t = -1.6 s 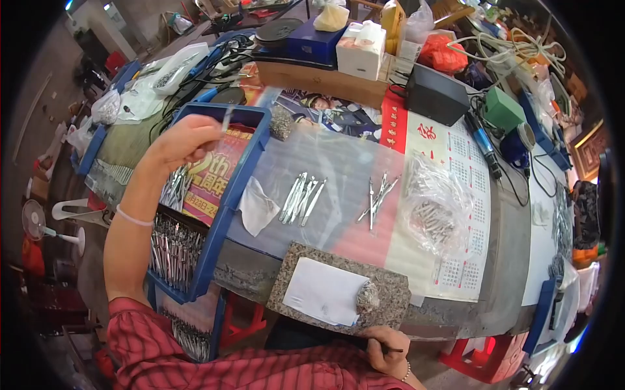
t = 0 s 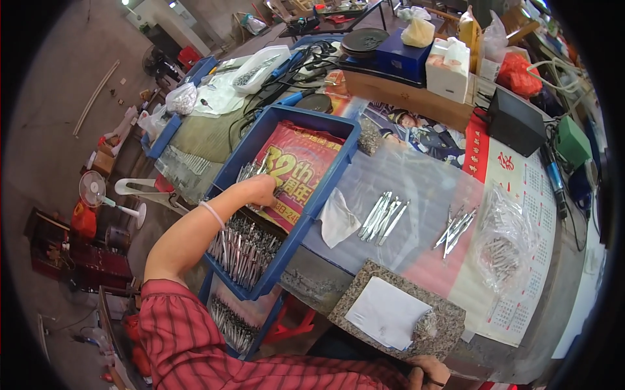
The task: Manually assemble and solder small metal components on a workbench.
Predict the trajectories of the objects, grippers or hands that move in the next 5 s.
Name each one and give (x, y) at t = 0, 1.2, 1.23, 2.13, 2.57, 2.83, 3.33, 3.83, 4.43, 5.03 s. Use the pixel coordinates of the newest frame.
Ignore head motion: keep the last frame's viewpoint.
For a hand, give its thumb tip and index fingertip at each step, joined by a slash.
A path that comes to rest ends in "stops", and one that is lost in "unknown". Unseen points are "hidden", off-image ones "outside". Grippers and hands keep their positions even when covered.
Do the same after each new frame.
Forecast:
small hammer with thin dark handle: (431, 380) (425, 376) (425, 377) (432, 379) (431, 378) (429, 378) (431, 379) (429, 379) (428, 380) (419, 370)
bunch of slim silver metal pieces: (256, 203) (431, 208) (430, 213) (437, 215) (437, 215) (437, 215) (437, 215) (437, 215) (437, 215) hidden
small bunch of slim silver metal pieces: hidden hidden hidden hidden hidden hidden (267, 168) (267, 148) (265, 146) (444, 197)
left hand: (272, 206)/(264, 197) (440, 211)/(428, 211) (442, 213)/(430, 213) (267, 157)/(264, 151) (267, 152)/(260, 155) (275, 165)/(266, 156) (274, 165)/(263, 157) (267, 159)/(261, 158) (266, 150)/(265, 147) (441, 199)/(435, 197)
right hand: (418, 366)/(413, 361) (413, 366)/(408, 361) (414, 365)/(409, 360) (420, 364)/(414, 359) (420, 364)/(414, 359) (419, 364)/(414, 359) (419, 364)/(414, 359) (419, 365)/(413, 360) (416, 365)/(412, 361) (406, 360)/(408, 357)

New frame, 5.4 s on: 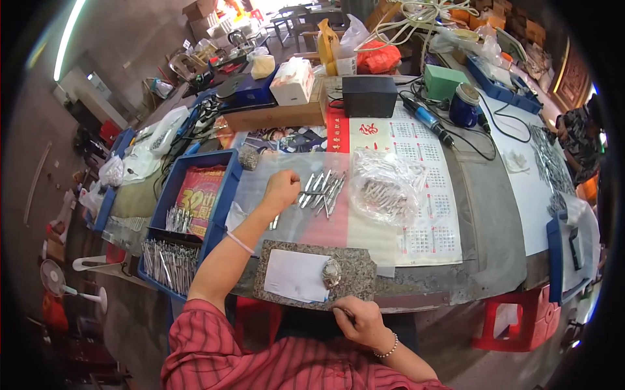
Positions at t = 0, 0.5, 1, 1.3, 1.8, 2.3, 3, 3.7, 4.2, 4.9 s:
small hammer with thin dark handle: (351, 318) (347, 315) (353, 315) (418, 264) (375, 200) (377, 331) (377, 330) (334, 362) (323, 350) (309, 305)
slim silver metal arm: (311, 193) (301, 184) (302, 283) (310, 322) (314, 343) (333, 335) (324, 330) (320, 328) (299, 317) (281, 291)
short silver metal clip: hidden hidden hidden hidden hidden (346, 321) (337, 328) (322, 329) (304, 319) (283, 291)
left hand: (298, 185)/(299, 183) (291, 182)/(292, 179) (295, 292)/(296, 289) (299, 333)/(293, 328) (307, 348)/(312, 341) (330, 319)/(339, 320) (325, 322)/(330, 321) (312, 322)/(327, 322) (294, 317)/(294, 312) (282, 293)/(278, 287)
right hand: (334, 314)/(335, 308) (331, 313)/(333, 308) (338, 311)/(338, 306) (395, 262)/(388, 260) (387, 208)/(387, 204) (354, 328)/(351, 323) (346, 336)/(345, 330) (332, 347)/(325, 332) (322, 330)/(312, 315) (285, 302)/(288, 292)

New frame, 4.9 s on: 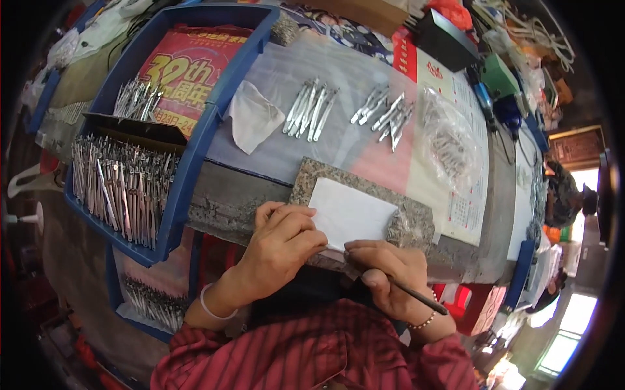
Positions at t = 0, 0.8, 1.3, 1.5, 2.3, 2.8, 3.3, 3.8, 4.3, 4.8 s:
small hammer with thin dark handle: (400, 286) (417, 273) (447, 298) (410, 258) (432, 269) (425, 282) (396, 265) (457, 269) (421, 262) (415, 268)
slim silver metal arm: (332, 250) (334, 243) (345, 246) (336, 241) (353, 244) (350, 243) (335, 247) (347, 238) (321, 74) (338, 105)
short silver metal clip: (335, 250) (328, 241) (333, 242) (325, 238) (323, 237) (328, 237) (325, 243) (322, 234) (298, 82) hidden
left hand: (318, 247)/(321, 239) (305, 240)/(308, 233) (306, 242)/(311, 235) (304, 240)/(306, 233) (299, 236)/(302, 232) (303, 237)/(306, 232) (300, 244)/(305, 236) (294, 235)/(298, 230) (276, 94)/(271, 94) (296, 175)/(292, 171)
right hand: (351, 274)/(357, 257) (405, 270)/(376, 248) (397, 275)/(392, 256) (389, 256)/(374, 245) (422, 269)/(401, 271) (406, 280)/(389, 264) (360, 254)/(364, 242) (451, 263)/(425, 262) (399, 268)/(391, 267) (392, 276)/(390, 272)

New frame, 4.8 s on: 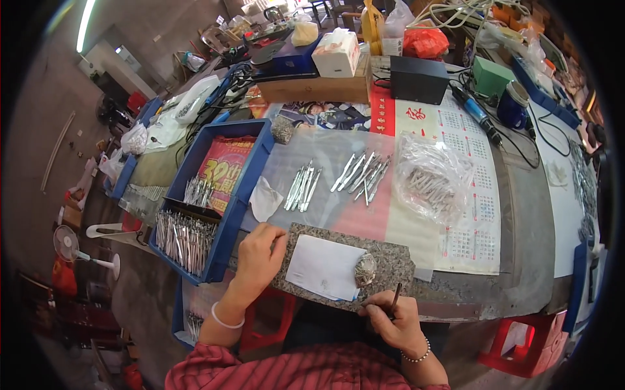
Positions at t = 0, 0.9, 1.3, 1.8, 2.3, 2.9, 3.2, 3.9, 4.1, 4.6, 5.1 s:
small hammer with thin dark handle: (394, 303) (407, 296) (440, 288) (419, 182) (415, 190) (390, 342) (406, 332) (379, 348) (372, 351) (364, 365) (351, 366)
slim silver metal arm: hidden (342, 172) (288, 296) (302, 321) (315, 322) (340, 330) (340, 330) (340, 330) (339, 328) (331, 328) (318, 327)
short silver metal clip: hidden hidden hidden hidden hidden (352, 327) (360, 331) (344, 327) (342, 326) (335, 328) (323, 330)
left hand: (283, 235)/(281, 232) (336, 186)/(332, 185) (280, 295)/(272, 291) (292, 324)/(290, 314) (312, 325)/(318, 318) (339, 322)/(348, 317) (343, 326)/(347, 323) (329, 316)/(346, 313) (328, 316)/(346, 313) (324, 318)/(338, 316) (312, 319)/(320, 317)
right hand: (367, 310)/(366, 307) (381, 300)/(376, 302) (411, 290)/(407, 286) (424, 197)/(425, 191) (427, 194)/(425, 190) (360, 335)/(361, 332) (368, 339)/(369, 329) (360, 337)/(356, 331) (357, 338)/(352, 331) (353, 340)/(342, 332) (342, 340)/(331, 334)

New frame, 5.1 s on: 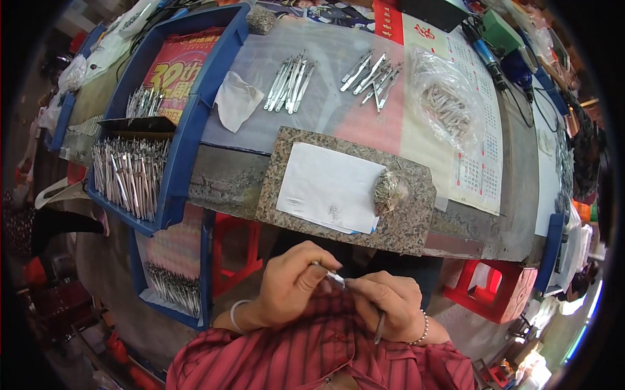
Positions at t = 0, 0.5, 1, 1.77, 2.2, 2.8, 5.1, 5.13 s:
small hammer with thin dark handle: (381, 322) (393, 294) (422, 291) (346, 326) (354, 325) (374, 259) (439, 236) (440, 236)
slim silver metal arm: (331, 276) (337, 299) (303, 278) (319, 266) (327, 272) (310, 213) (311, 206) (308, 202)
short silver metal clip: (336, 278) (338, 284) (364, 267) (322, 268) (331, 272) (307, 212) (293, 206) (289, 203)
left hand: (325, 266)/(332, 261) (323, 270)/(332, 272) (294, 254)/(309, 252) (309, 257)/(326, 254) (320, 268)/(322, 260) (298, 219)/(295, 209) (266, 206)/(266, 201) (262, 204)/(261, 199)
right hand: (359, 288)/(351, 283) (361, 293)/(353, 284) (375, 282)/(370, 270) (338, 296)/(330, 275) (354, 290)/(348, 272) (317, 249)/(323, 222) (418, 237)/(405, 239) (416, 239)/(405, 241)

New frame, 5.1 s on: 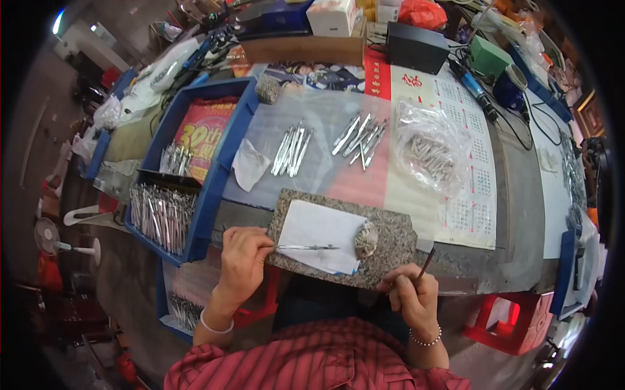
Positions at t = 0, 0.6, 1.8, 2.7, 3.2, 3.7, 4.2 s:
small hammer with thin dark handle: (421, 273) (405, 283) (401, 283) (448, 214) (399, 149) (452, 226) (422, 290)
slim silver metal arm: (306, 247) (290, 145) hidden hidden hidden hidden hidden
slim silver metal arm: hidden hidden (343, 136) (292, 236) (292, 296) (318, 306) (354, 319)
short silver metal clip: hidden hidden hidden hidden hidden (422, 228) (377, 299)
left hand: (270, 247)/(268, 243) (272, 152)/(270, 153) (339, 136)/(332, 134) (271, 263)/(271, 253) (283, 297)/(285, 289) (314, 296)/(322, 295) (357, 295)/(365, 295)
right hand: (398, 276)/(388, 279) (380, 283)/(382, 283) (378, 280)/(384, 282) (425, 221)/(427, 217) (418, 154)/(416, 150) (421, 231)/(421, 223) (378, 304)/(380, 296)

